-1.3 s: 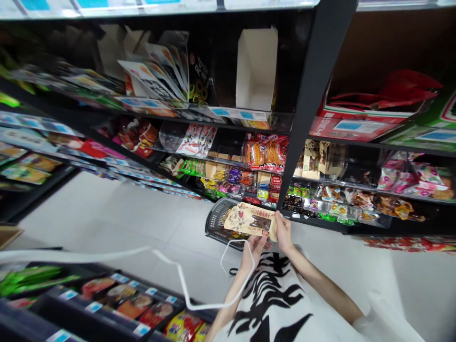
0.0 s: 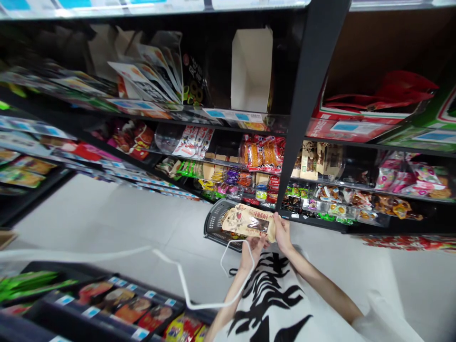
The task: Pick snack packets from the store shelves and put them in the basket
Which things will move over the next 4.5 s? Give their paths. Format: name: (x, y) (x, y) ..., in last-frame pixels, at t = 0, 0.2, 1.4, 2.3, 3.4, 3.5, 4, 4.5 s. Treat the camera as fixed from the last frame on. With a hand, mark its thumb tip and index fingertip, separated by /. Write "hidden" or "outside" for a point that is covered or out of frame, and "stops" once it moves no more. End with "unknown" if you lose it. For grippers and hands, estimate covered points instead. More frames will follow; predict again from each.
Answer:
beige snack packets: (249, 222) (248, 223) (248, 225) (248, 224) (253, 224) (254, 224) (248, 221) (269, 226)
left hand: (266, 234)/(266, 239) (266, 234)/(266, 239) (267, 236)/(267, 242) (266, 235)/(266, 241) (245, 235)/(261, 229) (244, 234)/(260, 228) unknown
right hand: (276, 213)/(268, 225) (276, 213)/(268, 225) (276, 215)/(270, 228) (275, 215)/(269, 226) (252, 253)/(248, 251) (252, 256)/(248, 253) (256, 256)/(251, 251) (282, 218)/(282, 213)

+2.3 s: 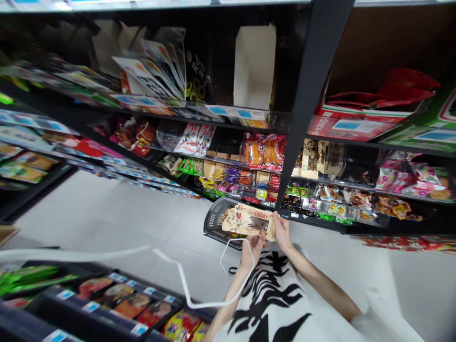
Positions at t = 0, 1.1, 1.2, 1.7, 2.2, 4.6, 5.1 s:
beige snack packets: (249, 221) (253, 222) (254, 222) (248, 218) (269, 224) (307, 196) (321, 164)
left hand: (266, 233)/(266, 238) (245, 232)/(261, 226) (244, 231)/(261, 225) unknown
right hand: (276, 212)/(269, 224) (252, 250)/(248, 247) (252, 252)/(248, 249) (256, 253)/(251, 248) (282, 215)/(283, 211) (315, 215)/(314, 209) (333, 177)/(331, 176)

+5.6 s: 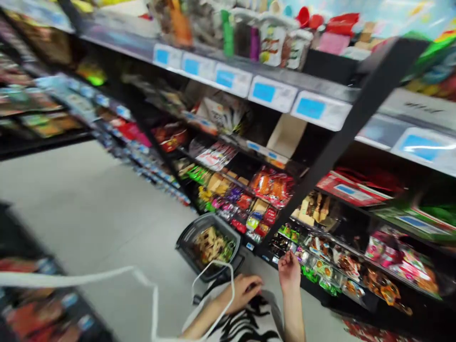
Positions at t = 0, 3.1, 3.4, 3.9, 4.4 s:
left hand: (261, 288)/(266, 289) (172, 272)/(171, 275) stops
right hand: (290, 252)/(292, 253) (206, 242)/(210, 238) (205, 243)/(209, 240) (206, 234)/(207, 236) (203, 248)/(203, 246)

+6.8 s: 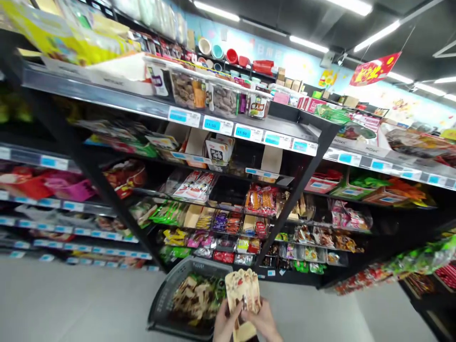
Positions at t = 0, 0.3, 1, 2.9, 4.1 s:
stack of beige snack packets: (242, 296) (230, 304) (207, 307) (210, 318) (219, 319)
beige snack packet: hidden hidden (259, 285) hidden (300, 262)
left hand: (241, 301)/(238, 298) (229, 313)/(227, 304) (208, 312)/(209, 297) (212, 330)/(212, 311) (223, 331)/(221, 317)

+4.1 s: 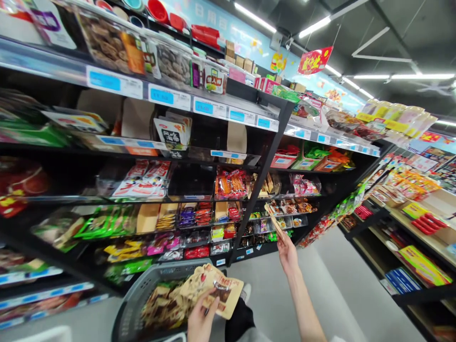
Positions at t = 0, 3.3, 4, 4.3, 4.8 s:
stack of beige snack packets: (212, 290) (192, 282) (212, 277) (206, 276) (203, 278)
left hand: (218, 296)/(214, 289) (193, 291)/(192, 290) (209, 295)/(211, 291) (206, 294)/(207, 290) (201, 298)/(201, 295)
right hand: (282, 237)/(283, 234) (222, 274)/(215, 279) (236, 259)/(235, 272) (232, 258)/(234, 272) (230, 260)/(232, 276)

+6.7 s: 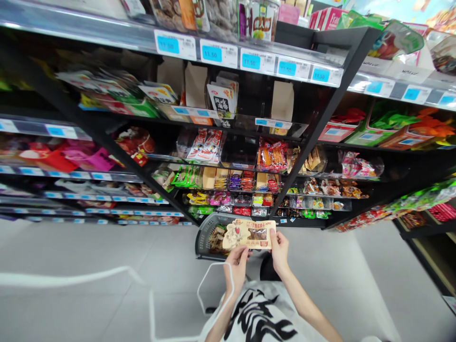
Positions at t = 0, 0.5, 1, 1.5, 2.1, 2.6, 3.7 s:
left hand: (248, 248)/(247, 248) (247, 249)/(246, 248) (247, 248)/(246, 248) (245, 247)/(244, 247) (244, 247)/(243, 246) (244, 246)/(242, 245) (240, 245)/(236, 238)
right hand: (273, 231)/(274, 243) (272, 231)/(273, 244) (271, 231)/(272, 243) (269, 231)/(270, 243) (258, 239)/(260, 235) (257, 241)/(260, 234) (249, 256)/(250, 241)

